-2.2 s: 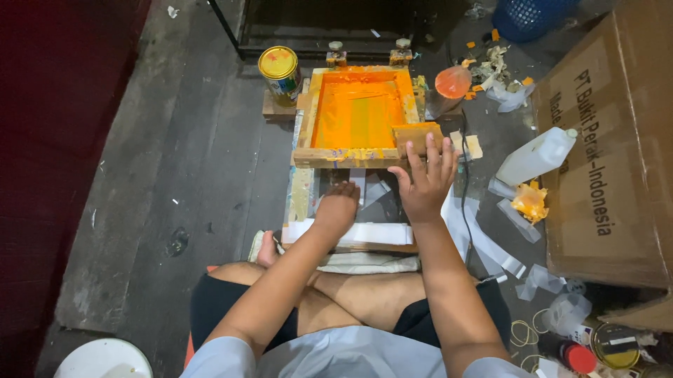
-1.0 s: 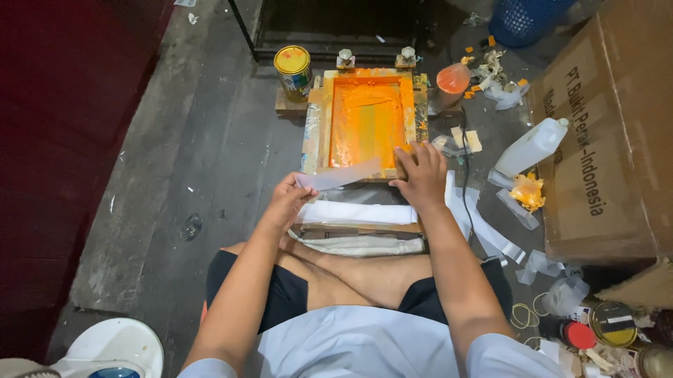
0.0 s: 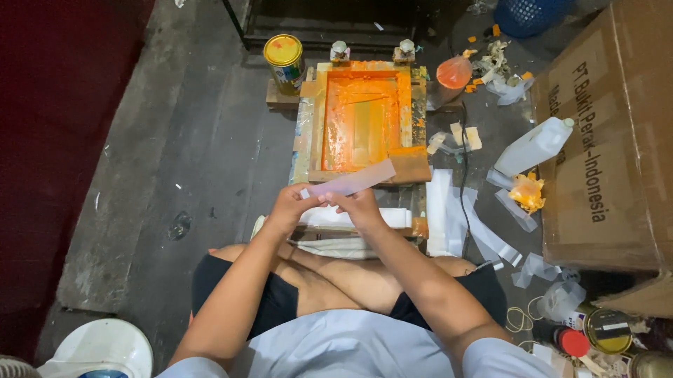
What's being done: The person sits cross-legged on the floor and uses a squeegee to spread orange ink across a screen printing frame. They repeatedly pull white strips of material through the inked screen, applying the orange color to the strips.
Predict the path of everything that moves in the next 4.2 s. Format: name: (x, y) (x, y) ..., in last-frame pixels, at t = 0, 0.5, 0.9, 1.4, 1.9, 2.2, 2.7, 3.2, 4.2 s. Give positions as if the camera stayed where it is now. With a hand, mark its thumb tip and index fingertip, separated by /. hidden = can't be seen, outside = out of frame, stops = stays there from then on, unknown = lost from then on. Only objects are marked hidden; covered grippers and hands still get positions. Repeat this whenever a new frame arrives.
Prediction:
translucent white strip: (349, 182) (336, 175) (333, 176) (322, 166) (351, 170) (353, 167) (345, 165) (345, 164) (358, 160)
left hand: (326, 198)/(323, 191) (305, 192)/(302, 185) (301, 188)/(299, 182) (315, 175)/(311, 147) (379, 167)/(377, 146) (354, 159)/(356, 141) (295, 160)/(298, 143) (296, 159)/(300, 144) (305, 170)/(305, 167)
right hand: (325, 195)/(330, 191) (381, 158)/(382, 156) (381, 161)/(381, 157) (380, 158)/(378, 155) (380, 162)/(378, 159) (383, 161)/(381, 159) (399, 156)/(398, 155) (399, 156)/(397, 154) (412, 148)/(412, 147)

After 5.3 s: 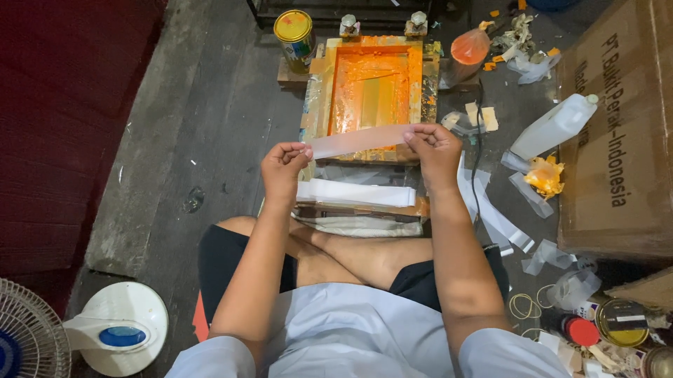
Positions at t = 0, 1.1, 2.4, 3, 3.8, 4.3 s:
translucent white strip: (360, 140) (381, 160) (337, 155) (336, 156) (352, 148) (350, 150)
left hand: (312, 152)/(304, 146) (334, 160)/(327, 152) (368, 150)/(353, 123) (357, 140)/(363, 125) (305, 137)/(314, 124) (309, 141)/(317, 136)
right hand: (404, 134)/(412, 124) (378, 150)/(373, 144) (387, 149)/(382, 138) (387, 148)/(383, 137) (404, 141)/(399, 130) (401, 140)/(398, 133)

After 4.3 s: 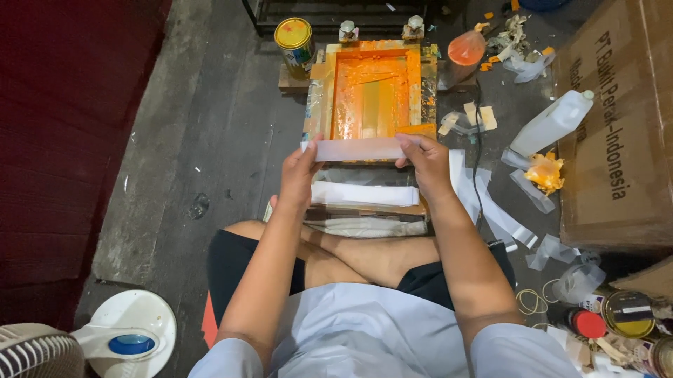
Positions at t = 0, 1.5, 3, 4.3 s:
translucent white strip: (354, 150) (266, 136) (264, 142) (270, 157)
left hand: (315, 143)/(321, 137) (255, 173)/(266, 168) (261, 167)/(260, 159) (322, 212)/(321, 190)
right hand: (404, 139)/(401, 132) (264, 98)/(259, 97) (261, 122)/(258, 112) (396, 223)/(397, 198)

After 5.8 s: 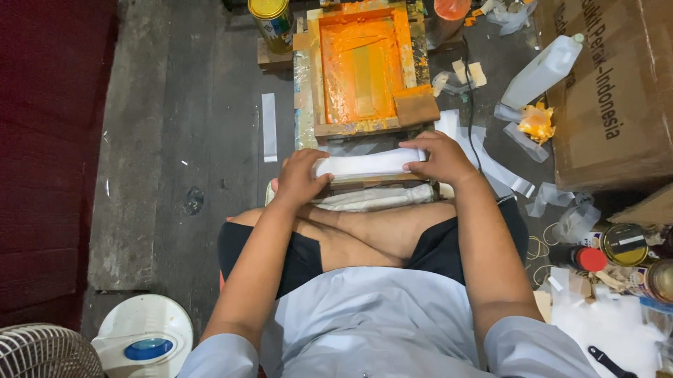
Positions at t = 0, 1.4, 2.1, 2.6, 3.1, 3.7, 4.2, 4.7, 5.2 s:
translucent white strip: (368, 161) (369, 143) (368, 143) (363, 137) (357, 138) (382, 142) (368, 137) (369, 139) (374, 135)
left hand: (328, 176)/(328, 156) (323, 155)/(319, 144) (319, 150)/(313, 141) (314, 144)/(312, 133) (396, 140)/(389, 113) (395, 136)/(399, 119) (356, 129)/(364, 118) (322, 134)/(332, 135) (325, 143)/(326, 139)
right hand: (406, 169)/(403, 146) (414, 141)/(419, 121) (413, 142)/(418, 126) (410, 143)/(414, 133) (403, 145)/(408, 134) (403, 145)/(407, 133) (408, 141)/(412, 128) (410, 139)/(413, 126) (417, 133)/(410, 119)

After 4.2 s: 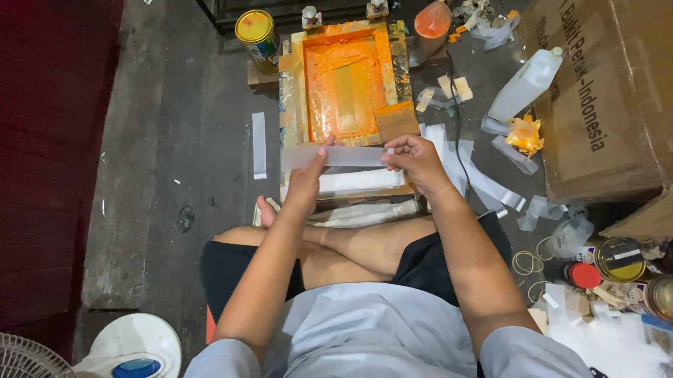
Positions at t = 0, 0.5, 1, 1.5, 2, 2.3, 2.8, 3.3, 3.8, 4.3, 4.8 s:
translucent white strip: (339, 156) (341, 158) (348, 154) (351, 155) (363, 159) (350, 154) (343, 148) (338, 145) (336, 141) (332, 147) (330, 150)
left hand: (322, 149)/(332, 138) (293, 154)/(304, 155) (300, 162)/(302, 158) (304, 165)/(300, 165) (317, 171)/(310, 171) (303, 167)/(296, 169) (299, 164)/(294, 166) (290, 157)/(289, 160) (289, 157)/(290, 152) (289, 156)/(289, 153) (288, 158)/(276, 148)
right hand: (381, 159)/(385, 146) (382, 157)/(386, 144) (389, 151)/(383, 137) (323, 158)/(328, 152) (328, 167)/(327, 164) (346, 151)/(347, 151) (373, 134)/(375, 133) (378, 132)/(377, 134) (379, 133)/(376, 134) (372, 136)/(370, 132) (373, 147)/(372, 134)

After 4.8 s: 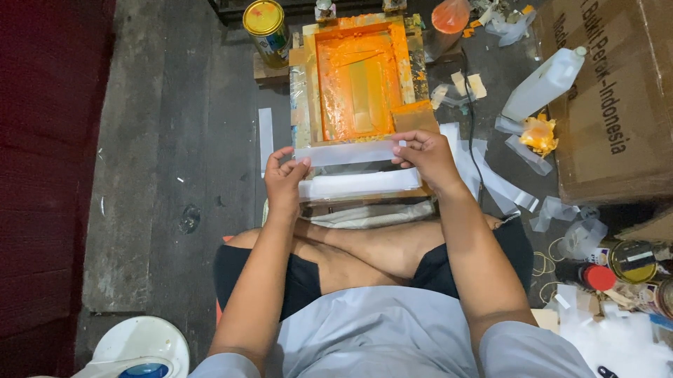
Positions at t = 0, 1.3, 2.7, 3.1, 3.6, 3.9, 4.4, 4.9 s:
translucent white strip: (350, 153) (352, 164) (366, 156) (389, 176) (395, 171) (387, 166) (376, 167) (363, 153)
left hand: (306, 161)/(292, 150) (371, 150)/(376, 130) (314, 171)/(313, 169) (340, 187)/(333, 182) (345, 190)/(340, 184) (337, 186)/(333, 181) (328, 184)/(325, 178) (315, 170)/(311, 166)
right hand: (397, 151)/(394, 137) (402, 155)/(402, 141) (401, 149)/(388, 146) (347, 188)/(349, 186) (358, 181)/(360, 183) (371, 167)/(373, 168) (391, 158)/(393, 158) (407, 139)/(407, 132)

